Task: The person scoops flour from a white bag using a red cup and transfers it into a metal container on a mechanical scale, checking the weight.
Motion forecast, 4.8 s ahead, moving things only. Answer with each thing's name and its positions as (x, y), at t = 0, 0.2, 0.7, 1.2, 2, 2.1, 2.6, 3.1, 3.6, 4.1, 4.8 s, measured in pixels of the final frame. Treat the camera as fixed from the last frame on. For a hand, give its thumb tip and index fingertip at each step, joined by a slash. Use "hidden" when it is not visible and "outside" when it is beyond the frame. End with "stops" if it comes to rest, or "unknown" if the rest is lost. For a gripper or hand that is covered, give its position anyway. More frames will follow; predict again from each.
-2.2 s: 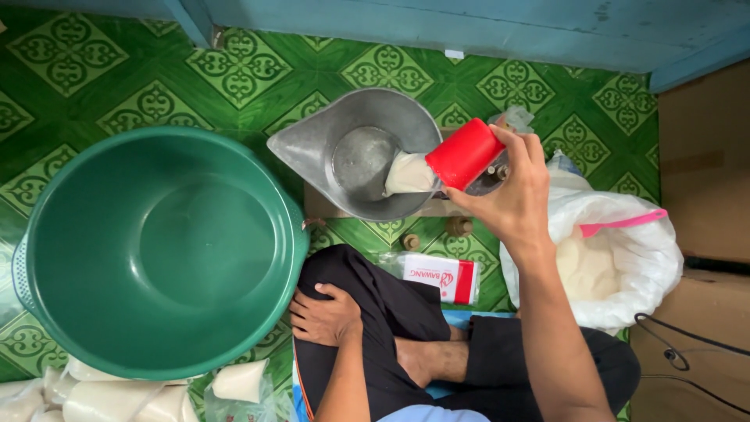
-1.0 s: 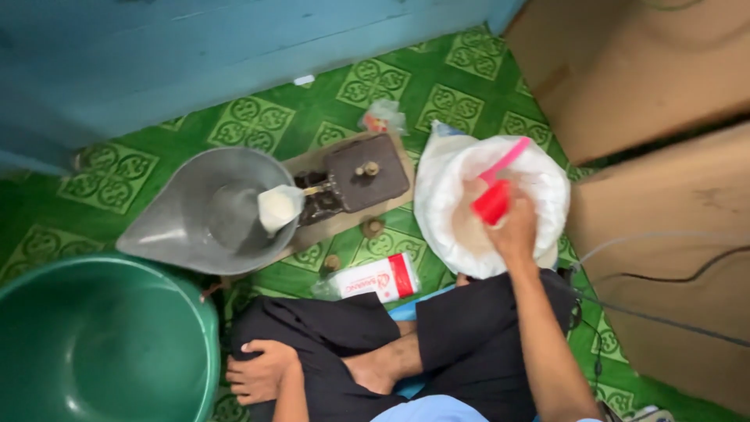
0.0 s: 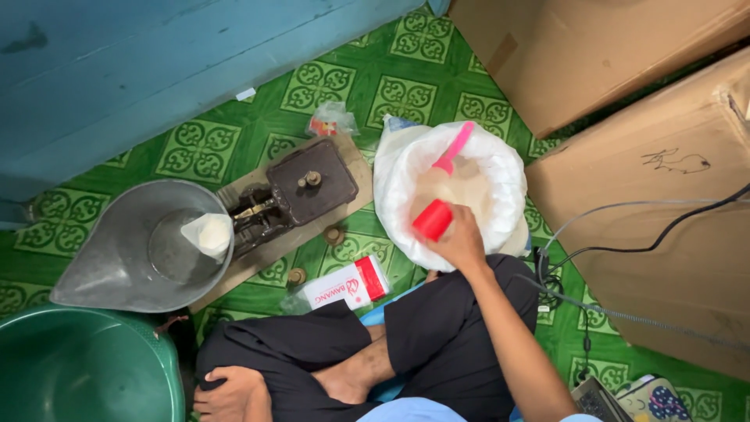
red plastic cup: (432, 219) (445, 217) (436, 227) (436, 227) (460, 214) (463, 211) (448, 202) (436, 205) (454, 198) (453, 194) (390, 195)
left hand: (200, 380)/(202, 389) (199, 379)/(201, 389) (200, 381)/(200, 392) (208, 381)/(202, 393) (203, 379)/(201, 390) (203, 380)/(202, 390) (203, 381)/(204, 388) (202, 379)/(202, 388) (202, 377)/(201, 385) (200, 378)/(198, 386) (196, 388)/(188, 400)
right hand: (428, 240)/(447, 204) (447, 217)/(470, 202) (427, 231)/(453, 205) (427, 241)/(447, 214) (457, 229)/(481, 196) (459, 226)/(478, 195) (442, 224)/(460, 195) (433, 215)/(451, 195) (451, 204)/(471, 188) (455, 199)/(473, 188) (399, 204)/(415, 178)

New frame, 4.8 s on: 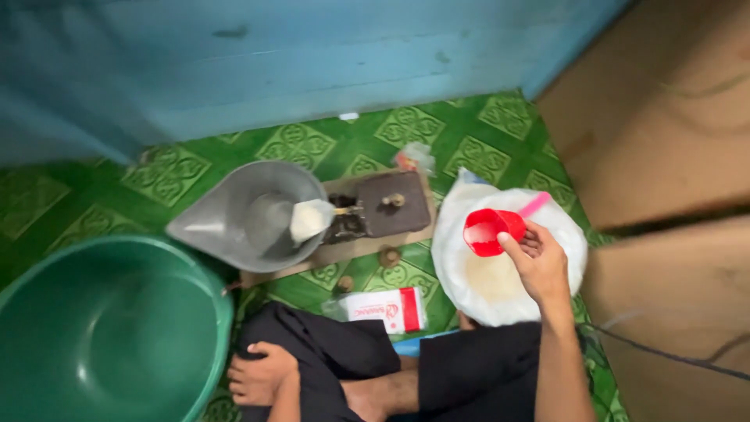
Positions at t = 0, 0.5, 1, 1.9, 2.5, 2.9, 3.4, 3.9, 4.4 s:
red plastic cup: (493, 231) (387, 203) (334, 197) (321, 197) (320, 198) (320, 198) (319, 199) (326, 196) (318, 200)
right hand: (504, 239)/(519, 223) (393, 211)/(411, 182) (333, 216)/(357, 173) (324, 225)/(340, 175) (323, 226)/(338, 174) (323, 225)/(338, 174) (323, 227)/(336, 177) (328, 222)/(346, 175) (325, 229)/(335, 180)

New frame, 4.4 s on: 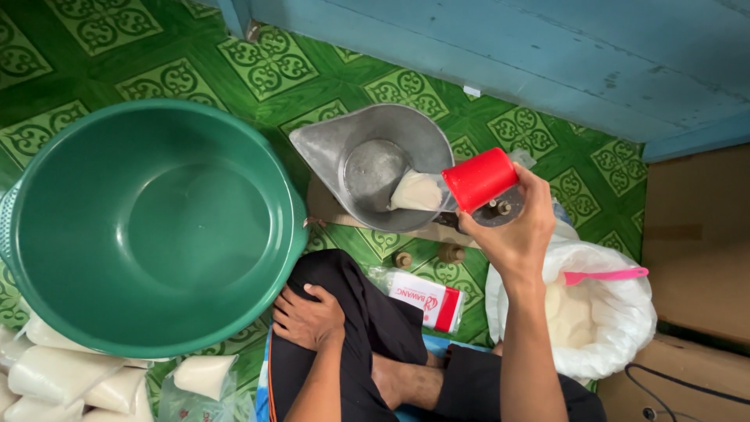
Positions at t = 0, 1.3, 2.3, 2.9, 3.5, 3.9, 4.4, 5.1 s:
red plastic cup: (479, 179) (487, 185) (600, 322) (583, 335) (560, 336) (566, 331) (598, 332) (601, 333)
left hand: (304, 288)/(283, 285) (305, 289)/(283, 286) (308, 290)/(291, 289) (304, 289)/(288, 290) (301, 289)/(284, 290) (299, 290)/(283, 291) (333, 304)/(323, 289) (597, 389)/(611, 362)
right hand: (468, 212)/(516, 168) (477, 210)/(519, 174) (576, 329)/(625, 329) (557, 342)/(596, 334) (547, 343)/(576, 335) (566, 341)/(583, 332) (578, 344)/(625, 336) (576, 347)/(628, 336)

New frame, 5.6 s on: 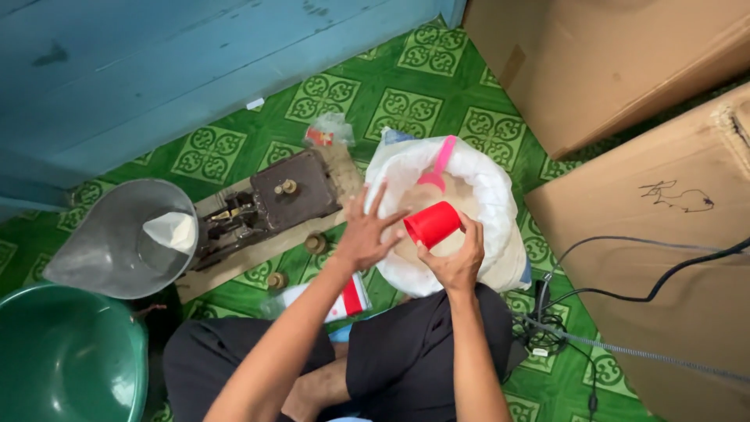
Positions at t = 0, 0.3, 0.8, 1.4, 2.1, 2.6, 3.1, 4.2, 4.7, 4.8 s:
red plastic cup: (431, 224) (430, 220) (432, 219) (450, 213) (450, 212) (450, 210) (451, 211) (452, 216) (443, 209) (434, 210)
left hand: (409, 236)/(411, 210) (412, 243)/(418, 208) (432, 241)/(439, 208) (407, 236)/(399, 231) (412, 228)/(405, 224) (411, 238)/(405, 237) (392, 253)/(390, 251) (371, 286)/(376, 281) (384, 257)/(380, 240) (352, 277)/(348, 281)
right hand: (418, 246)/(458, 213) (414, 244)/(453, 209) (414, 247)/(449, 209) (431, 229)/(477, 207) (436, 224)/(479, 209) (436, 223)/(480, 209) (438, 223)/(481, 208) (436, 233)/(479, 209) (429, 228)/(471, 203) (420, 228)/(461, 200)

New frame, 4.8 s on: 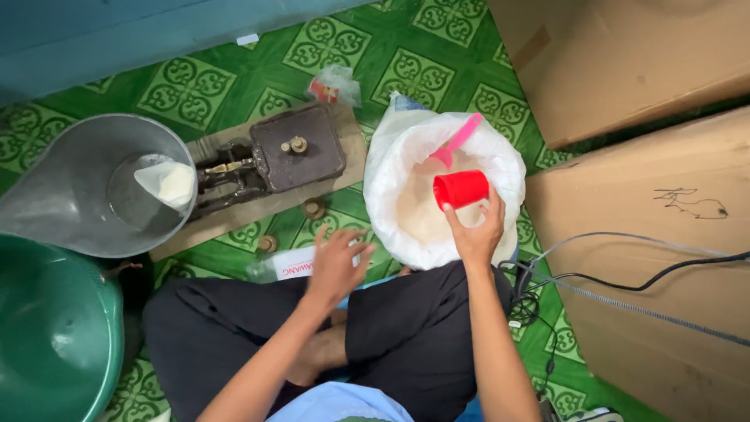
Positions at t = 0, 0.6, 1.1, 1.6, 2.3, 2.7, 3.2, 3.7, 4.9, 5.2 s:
red plastic cup: (461, 190) (426, 169) (435, 188) (466, 198) (449, 198) (343, 208) (211, 180) (149, 162) (112, 161) (111, 161)
left hand: (373, 250)/(366, 253) (216, 317)/(212, 326) (213, 312)/(211, 330) (208, 313)/(206, 332) (189, 302)/(192, 313) (178, 306)/(185, 320) (176, 301)/(187, 313) (184, 295)/(191, 306) (184, 290)/(194, 305) (186, 289)/(195, 305)
right hand: (444, 206)/(490, 183) (413, 187)/(447, 157) (427, 207)/(452, 174) (466, 214)/(494, 187) (450, 209)/(476, 187) (340, 223)/(377, 190) (207, 203)/(243, 152) (152, 193)/(167, 126) (139, 202)/(110, 130) (137, 201)/(111, 128)

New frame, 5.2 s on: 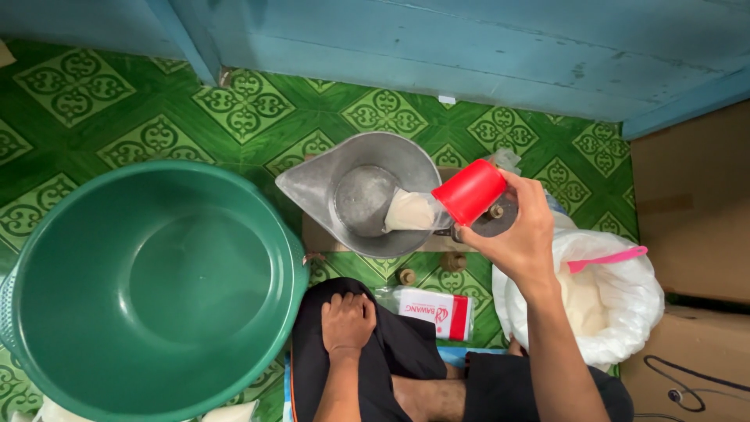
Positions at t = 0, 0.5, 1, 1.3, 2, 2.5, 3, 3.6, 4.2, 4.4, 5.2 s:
red plastic cup: (469, 192) (468, 192) (468, 192) (467, 192) (466, 192) (467, 192) (496, 203) (621, 301) (587, 318) (570, 321) (592, 291)
right hand: (463, 229)/(499, 173) (464, 227)/(498, 173) (464, 226)/(498, 174) (464, 226)/(498, 174) (462, 226)/(497, 174) (463, 226)/(498, 173) (501, 229)/(526, 187) (600, 311)/(650, 304) (563, 328)/(597, 318) (559, 337)/(586, 314) (575, 303)/(610, 292)

